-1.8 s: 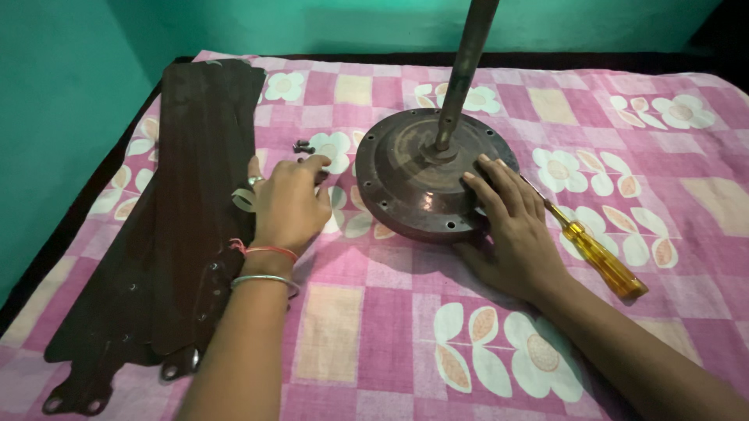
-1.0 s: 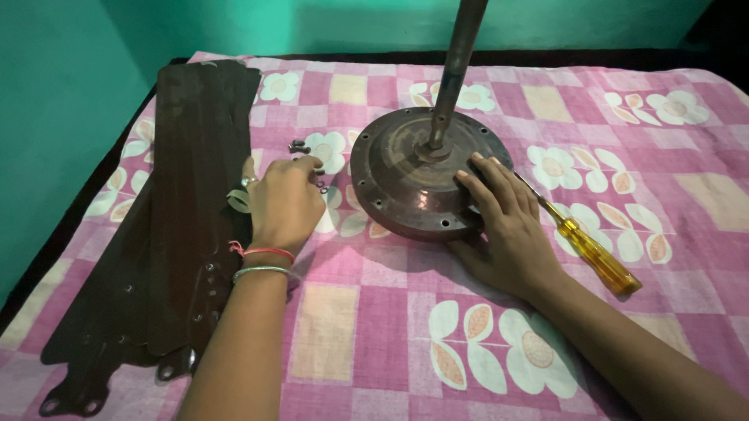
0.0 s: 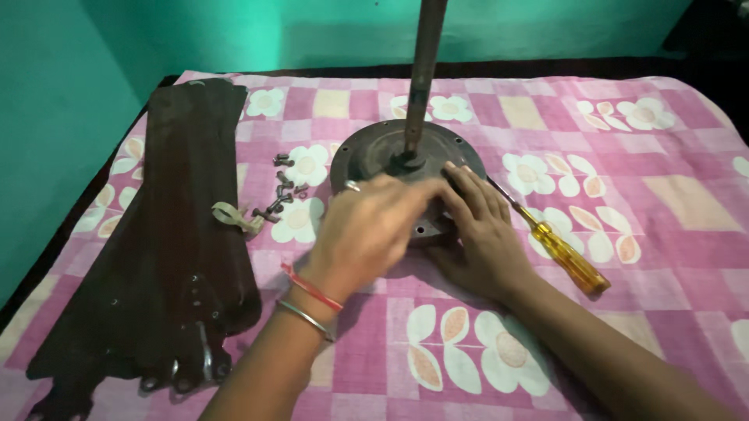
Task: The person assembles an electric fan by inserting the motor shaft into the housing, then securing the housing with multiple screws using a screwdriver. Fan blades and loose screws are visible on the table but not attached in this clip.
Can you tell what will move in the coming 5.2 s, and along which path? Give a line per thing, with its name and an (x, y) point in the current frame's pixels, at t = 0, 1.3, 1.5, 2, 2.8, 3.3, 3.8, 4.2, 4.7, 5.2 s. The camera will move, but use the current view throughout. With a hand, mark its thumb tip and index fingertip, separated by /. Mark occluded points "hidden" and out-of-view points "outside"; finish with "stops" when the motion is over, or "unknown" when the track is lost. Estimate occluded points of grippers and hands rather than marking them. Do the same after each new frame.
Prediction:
small dark screw: hidden hidden hidden hidden hidden (315, 173) (430, 210) (427, 218) stops
left hand: (417, 203)/(437, 180) (418, 232)/(427, 201) (418, 232)/(428, 199) (400, 197)/(399, 171) (271, 199)/(273, 195) (311, 175)/(315, 170) (429, 216)/(427, 201) (429, 223)/(427, 209) stops

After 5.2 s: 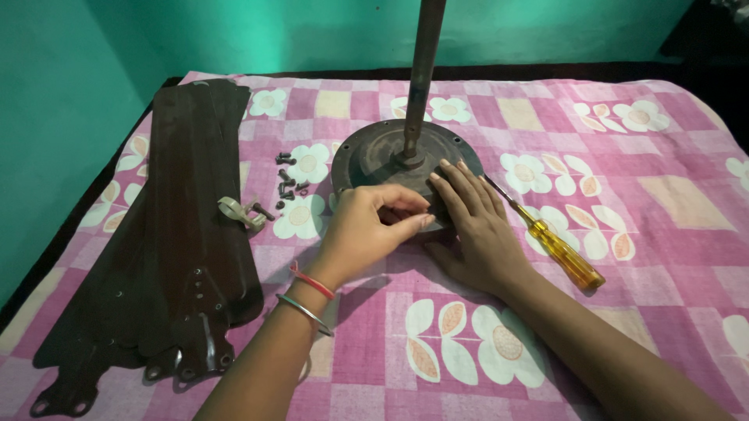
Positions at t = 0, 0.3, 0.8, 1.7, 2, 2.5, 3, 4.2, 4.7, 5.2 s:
yellow-handled screwdriver: (550, 240) (550, 240) (550, 240) (525, 232) (480, 239) (477, 205) (309, 145) (446, 106) (442, 104) (451, 103)
left hand: (426, 220)/(424, 207) (422, 219)/(425, 205) (433, 218)/(433, 208) (434, 214)/(438, 194) (472, 245)/(493, 229) (478, 229)/(481, 195) (320, 130)/(245, 88) (462, 121)/outside (461, 116)/outside (460, 116)/outside
right hand: (427, 246)/(435, 175) (428, 248)/(434, 174) (426, 247)/(436, 175) (534, 181)/(533, 162) (504, 188)/(509, 162) (520, 184)/(522, 157) (430, 239)/(433, 205) (425, 238)/(423, 218) stops

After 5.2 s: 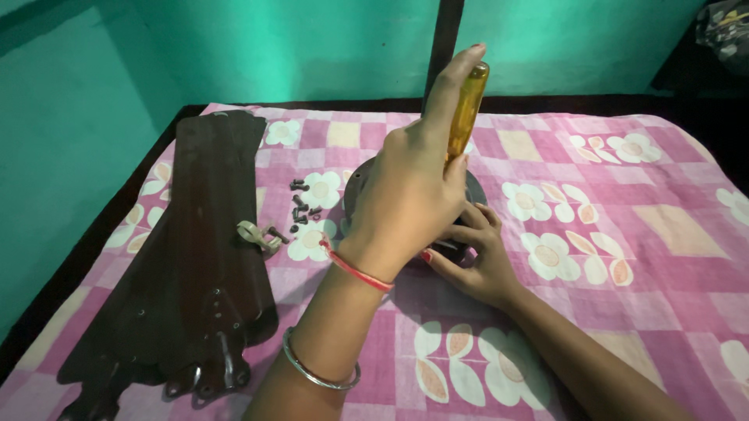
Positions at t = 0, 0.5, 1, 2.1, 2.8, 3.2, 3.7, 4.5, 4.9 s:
yellow-handled screwdriver: (458, 143) (458, 138) (446, 146) (456, 142) (452, 145) (450, 143) (442, 140) (450, 140) (451, 140)
left hand: (465, 152)/(470, 48) (474, 142)/(476, 46) (466, 139)/(455, 66) (473, 133)/(473, 45) (471, 132)/(463, 46) (474, 140)/(460, 59) (457, 126)/(451, 45) (474, 131)/(469, 56) (468, 137)/(464, 58)

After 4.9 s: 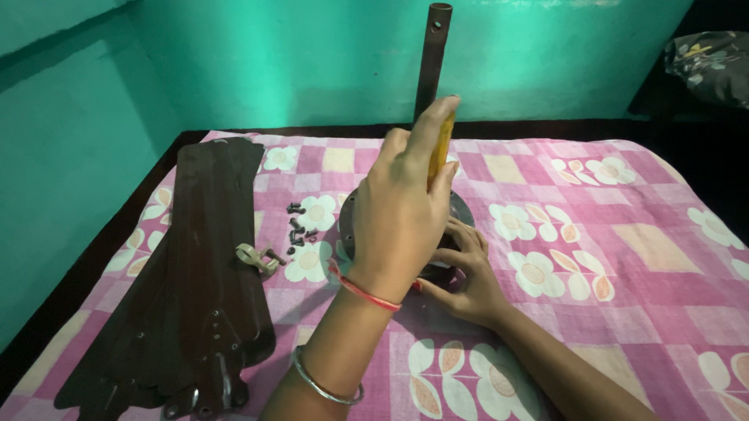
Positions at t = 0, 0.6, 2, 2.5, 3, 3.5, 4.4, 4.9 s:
yellow-handled screwdriver: (437, 171) (439, 171) (443, 173) (438, 175) (450, 177) (436, 169) (448, 183) (494, 317)
left hand: (452, 168)/(446, 100) (456, 175)/(449, 104) (458, 181)/(445, 110) (450, 179)/(440, 106) (458, 177)/(458, 104) (441, 176)/(437, 103) (463, 192)/(453, 145) (508, 328)/(500, 306)
right hand: (420, 287)/(418, 257) (419, 287)/(418, 256) (419, 288)/(419, 256) (420, 289)/(418, 258) (419, 290)/(419, 257) (420, 287)/(420, 263) (469, 235)/(464, 233) (533, 218)/(524, 215)

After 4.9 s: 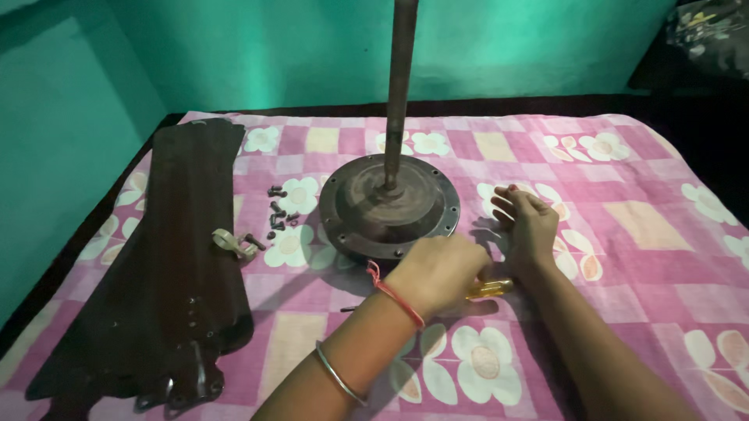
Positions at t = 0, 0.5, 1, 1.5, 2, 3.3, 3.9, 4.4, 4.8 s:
yellow-handled screwdriver: (468, 291) (422, 290) stops
left hand: (485, 302)/(477, 280) (396, 202)/(392, 198) (383, 187)/(367, 169) (355, 174)/(350, 164) (323, 180)/(333, 168) (319, 195)/(323, 184) (320, 202)/(321, 191) (320, 209)/(318, 198) (318, 204)/(320, 190)
right hand: (515, 191)/(506, 188) (454, 207)/(457, 186) (420, 233)/(417, 198) (422, 233)/(419, 200) (443, 203)/(459, 191) (445, 205)/(447, 200) (446, 205)/(448, 196) (450, 199)/(451, 190) (448, 211)/(456, 190)

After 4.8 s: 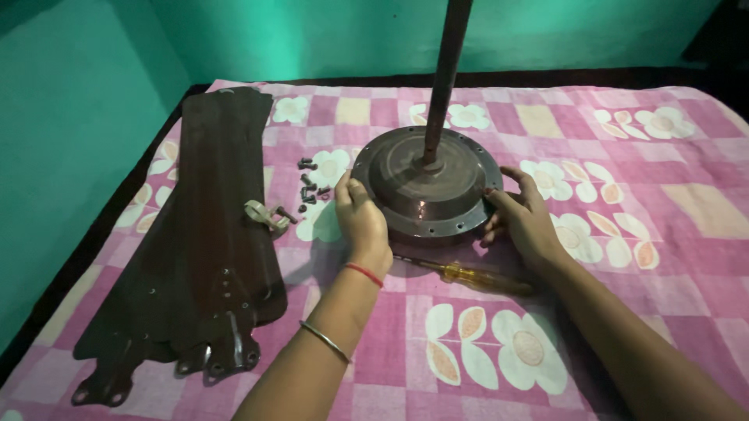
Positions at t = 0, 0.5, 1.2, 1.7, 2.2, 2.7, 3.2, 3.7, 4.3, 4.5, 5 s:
left hand: (353, 181)/(354, 167) (354, 178)/(355, 163) (361, 197)/(349, 180) (358, 188)/(351, 174) (346, 173)/(336, 158) (314, 188)/(315, 180) (327, 178)/(325, 184) (454, 231)/(453, 228) (445, 246)/(453, 230) stops
right hand: (492, 193)/(501, 170) (495, 193)/(497, 172) (494, 184)/(505, 169) (493, 179)/(489, 173) (486, 185)/(505, 159) (457, 180)/(462, 150) (468, 180)/(453, 160) (488, 176)/(487, 145) (485, 176)/(480, 151) stops

